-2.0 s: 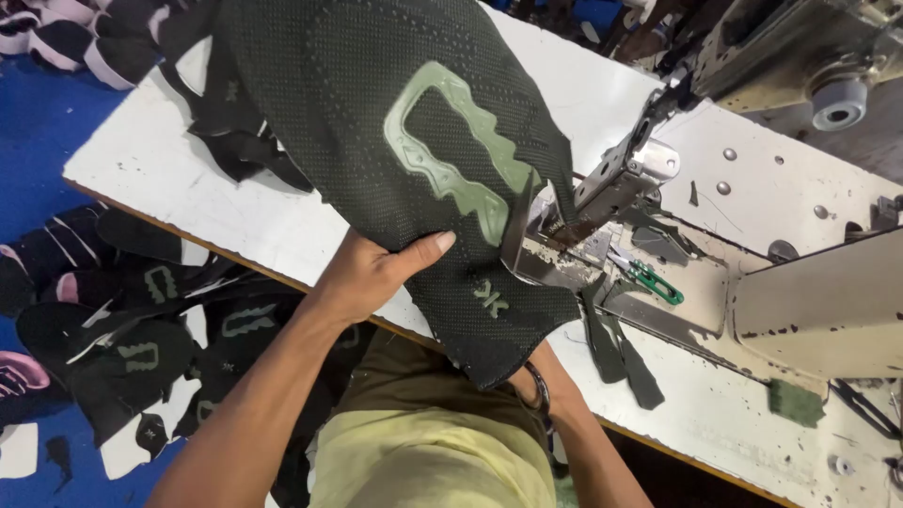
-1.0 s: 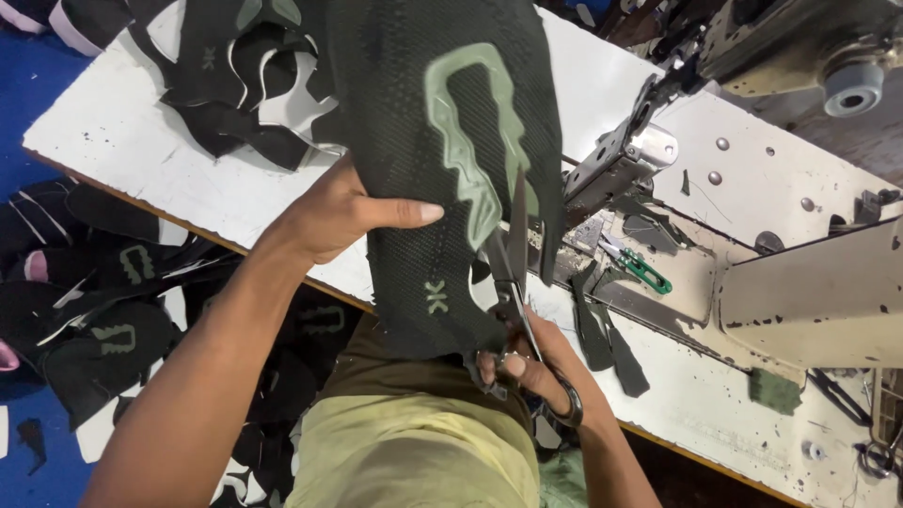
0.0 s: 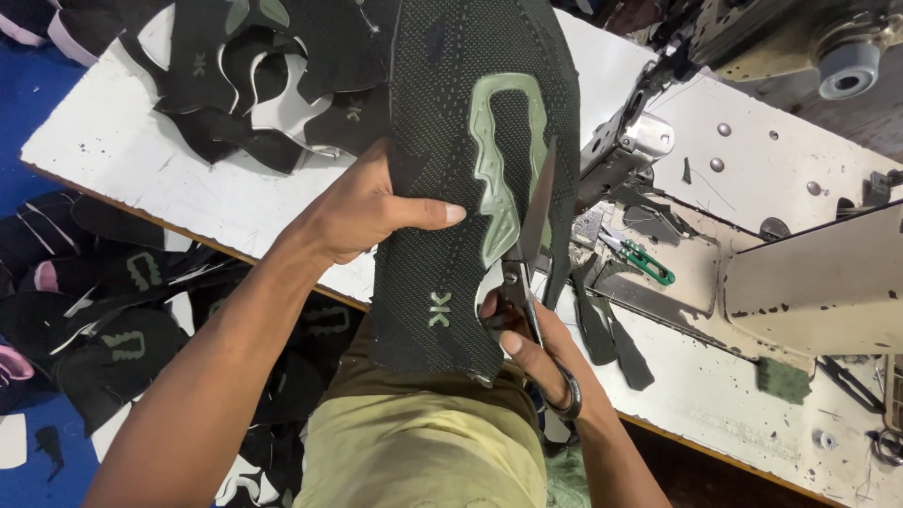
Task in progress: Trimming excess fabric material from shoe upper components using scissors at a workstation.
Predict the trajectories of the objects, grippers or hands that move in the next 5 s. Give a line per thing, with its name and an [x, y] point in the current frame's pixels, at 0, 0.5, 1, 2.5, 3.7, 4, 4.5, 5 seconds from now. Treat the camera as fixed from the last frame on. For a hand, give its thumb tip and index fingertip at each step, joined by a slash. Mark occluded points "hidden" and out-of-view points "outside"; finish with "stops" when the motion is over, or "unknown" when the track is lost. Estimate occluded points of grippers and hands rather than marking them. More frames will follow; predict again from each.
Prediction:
black knit shoe upper with green trim: [477, 176] [473, 184] [484, 200] [526, 136] [529, 172] [488, 173] [487, 185] [482, 173]
large metal scissors: [521, 282] [504, 284] [509, 283] [532, 259] [519, 268] [513, 261] [503, 261] [500, 262]
left hand: [454, 218]/[465, 186] [455, 211]/[454, 162] [456, 228]/[460, 186] [495, 177]/[451, 122] [480, 194]/[476, 182] [471, 198]/[437, 175] [465, 202]/[459, 148] [471, 197]/[469, 138]
right hand: [504, 335]/[489, 315] [491, 347]/[480, 329] [489, 337]/[482, 320] [495, 279]/[496, 270] [493, 322]/[483, 303] [499, 317]/[486, 309] [484, 314]/[468, 287] [474, 306]/[466, 280]

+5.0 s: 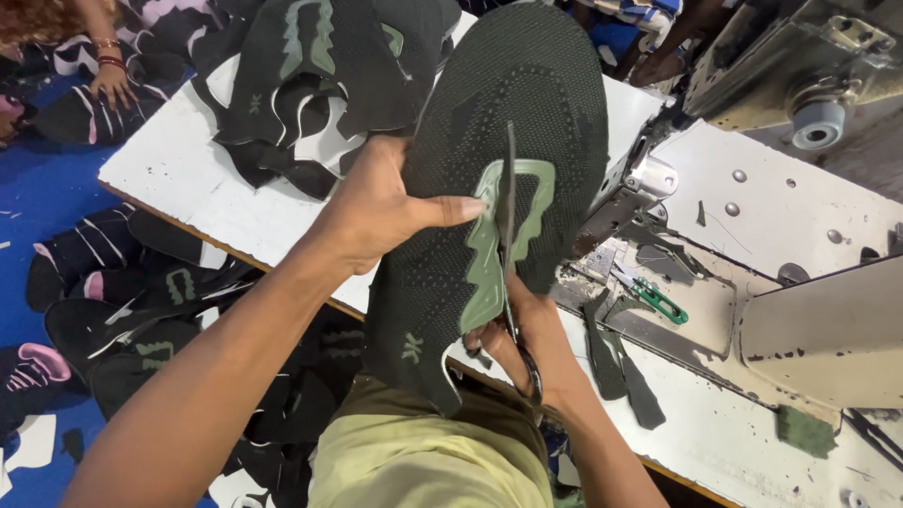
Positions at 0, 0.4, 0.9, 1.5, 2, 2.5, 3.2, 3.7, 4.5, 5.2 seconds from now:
black knit shoe upper with green trim: [491, 198] [496, 198] [487, 204] [473, 222] [453, 188] [489, 221] [485, 207] [459, 239] [456, 238] [422, 177]
large metal scissors: [508, 282] [506, 275] [497, 274] [492, 264] [467, 193] [473, 179] [466, 166] [449, 224] [458, 220] [448, 186]
left hand: [480, 218]/[480, 165] [478, 213]/[478, 185] [466, 216]/[470, 187] [457, 209]/[463, 173] [428, 177]/[429, 137] [440, 172]/[434, 148] [410, 191]/[401, 176] [374, 208]/[376, 162] [396, 231]/[406, 182] [401, 213]/[407, 195]
right hand: [481, 323]/[476, 299] [477, 326]/[477, 277] [477, 331]/[473, 310] [454, 321]/[466, 265] [442, 290]/[440, 242] [420, 268]/[412, 279] [426, 279]/[416, 276] [457, 325]/[459, 335] [439, 319]/[434, 310] [424, 294]/[419, 285]

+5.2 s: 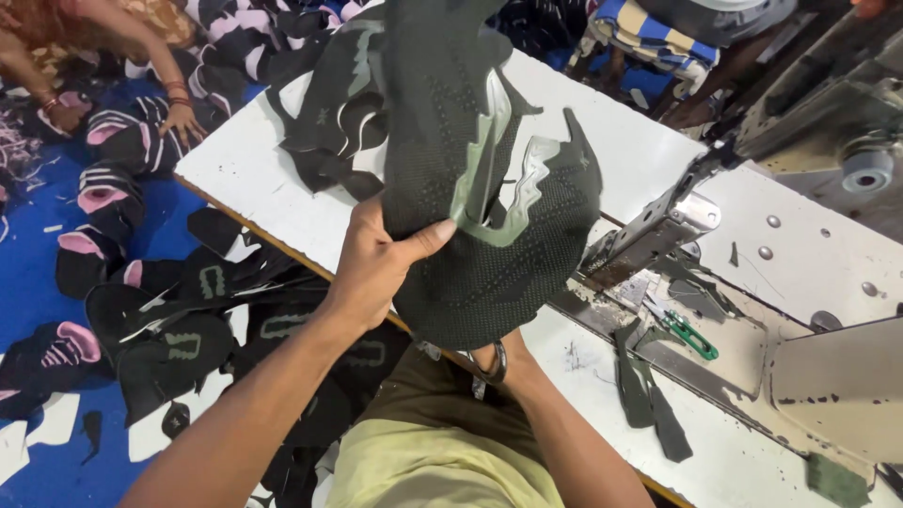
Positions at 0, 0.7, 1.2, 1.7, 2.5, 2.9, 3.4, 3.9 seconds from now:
black knit shoe upper with green trim: [473, 198] [449, 181] [446, 197] [449, 201] [449, 203] [462, 208] [476, 224] [483, 228]
left hand: [452, 228]/[457, 213] [437, 208]/[432, 195] [436, 206]/[430, 194] [440, 211]/[435, 201] [441, 216]/[439, 210] [451, 218]/[447, 211] [465, 224]/[465, 209] [471, 234]/[472, 230]
right hand: [452, 312]/[447, 303] [433, 326]/[428, 340] unknown

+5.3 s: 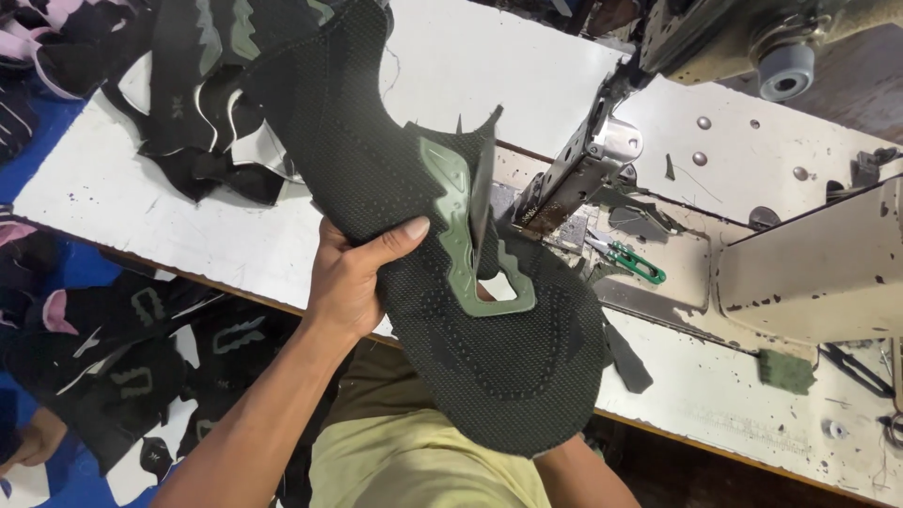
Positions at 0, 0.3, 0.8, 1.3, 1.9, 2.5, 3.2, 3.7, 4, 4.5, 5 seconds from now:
black knit shoe upper with green trim: [437, 233] [430, 215] [405, 88] [449, 209] [455, 238] [443, 241] [426, 239] [408, 66] [500, 56] hidden hidden
black knit shoe upper with green trim: [219, 42] [219, 42] [219, 42] [219, 42] [219, 42] [219, 42] [219, 42] [219, 42] [219, 42] [219, 42] [252, 63]
large metal scissors: hidden hidden [529, 307] [530, 294] [534, 292] [525, 299] [512, 296] [497, 282] [495, 283] [499, 287] [504, 259]
left hand: [417, 232]/[411, 217] [410, 210]/[408, 195] [401, 82]/[404, 64] [463, 176]/[438, 153] [472, 210]/[459, 180] [453, 207]/[443, 174] [443, 215]/[447, 169] outside [408, 52]/[376, 32] [252, 11]/outside [265, 105]/[189, 85]

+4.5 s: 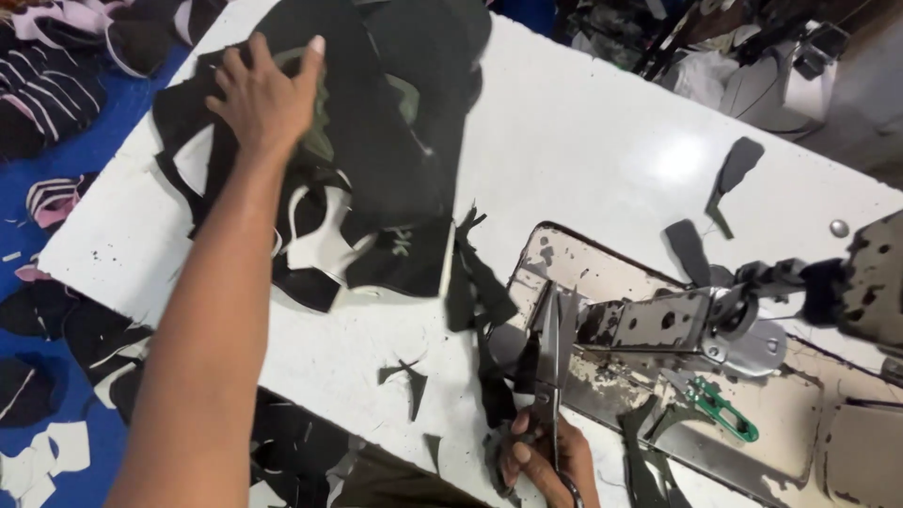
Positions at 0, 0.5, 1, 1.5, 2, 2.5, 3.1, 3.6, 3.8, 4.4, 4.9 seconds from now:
black knit shoe upper with green trim: [296, 120] [298, 146] [253, 335] [402, 308] [415, 167] [428, 142] [438, 130] [458, 126] [456, 125] [417, 138] [444, 162]
large metal scissors: [547, 395] [559, 372] [561, 381] [558, 384] [553, 374] [520, 317] [525, 330] [562, 230] [553, 228] [511, 273] [508, 271]
left hand: [313, 53]/[252, 34] [316, 152]/[243, 124] [290, 145]/[263, 120] [441, 304]/[454, 257] [441, 186]/[457, 155] [455, 198]/[475, 163] [464, 203]/[478, 173] [470, 205]/[480, 194] [470, 204]/[482, 191] [431, 179]/[446, 153] [442, 208]/[460, 165]
right hand: [515, 440]/[518, 428] [529, 414]/[526, 402] [531, 424]/[529, 410] [523, 432]/[528, 417] [522, 432]/[523, 409] [492, 358]/[496, 334] [490, 318]/[496, 310] [516, 310]/[529, 325] [510, 306]/[521, 328] [488, 325]/[495, 317] [489, 328]/[495, 314]

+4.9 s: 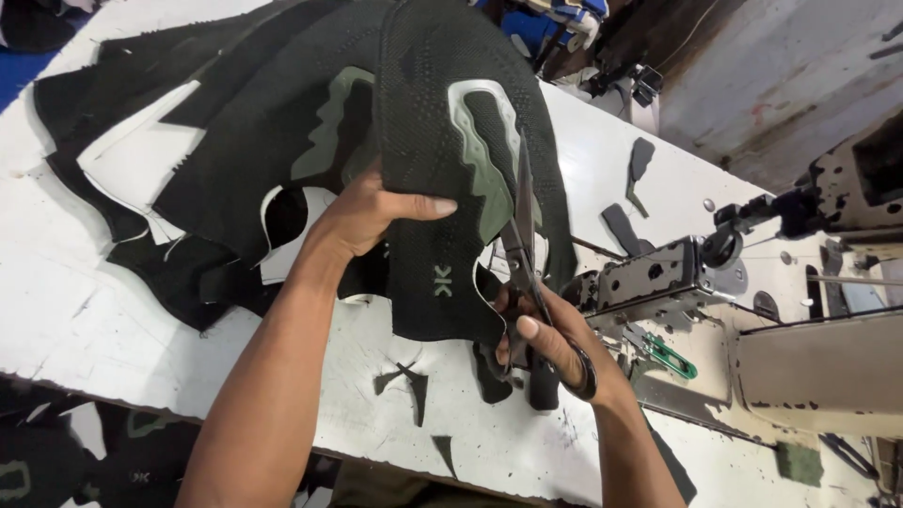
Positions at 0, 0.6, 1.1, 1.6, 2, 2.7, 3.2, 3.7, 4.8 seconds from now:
black knit shoe upper with green trim: [473, 162] [478, 171] [484, 182] [489, 188] [499, 199] [490, 202] [496, 263] [542, 277] [587, 331]
large metal scissors: [519, 268] [514, 275] [513, 282] [514, 297] [514, 299] [510, 294] [532, 343] [573, 376] [607, 403]
left hand: [444, 211]/[450, 166] [445, 220]/[452, 163] [445, 226]/[452, 161] [447, 205]/[449, 183] [451, 217]/[457, 202] [449, 218]/[457, 190] [475, 258]/[471, 219] [518, 284]/[524, 264] [553, 337]/[539, 292]
right hand: [522, 325]/[499, 312] [505, 338]/[493, 321] [494, 342]/[491, 329] [494, 344]/[506, 349] [501, 350]/[499, 341] [498, 343]/[495, 337] [519, 403]/[511, 378] [546, 431]/[520, 389] [592, 482]/[569, 450]

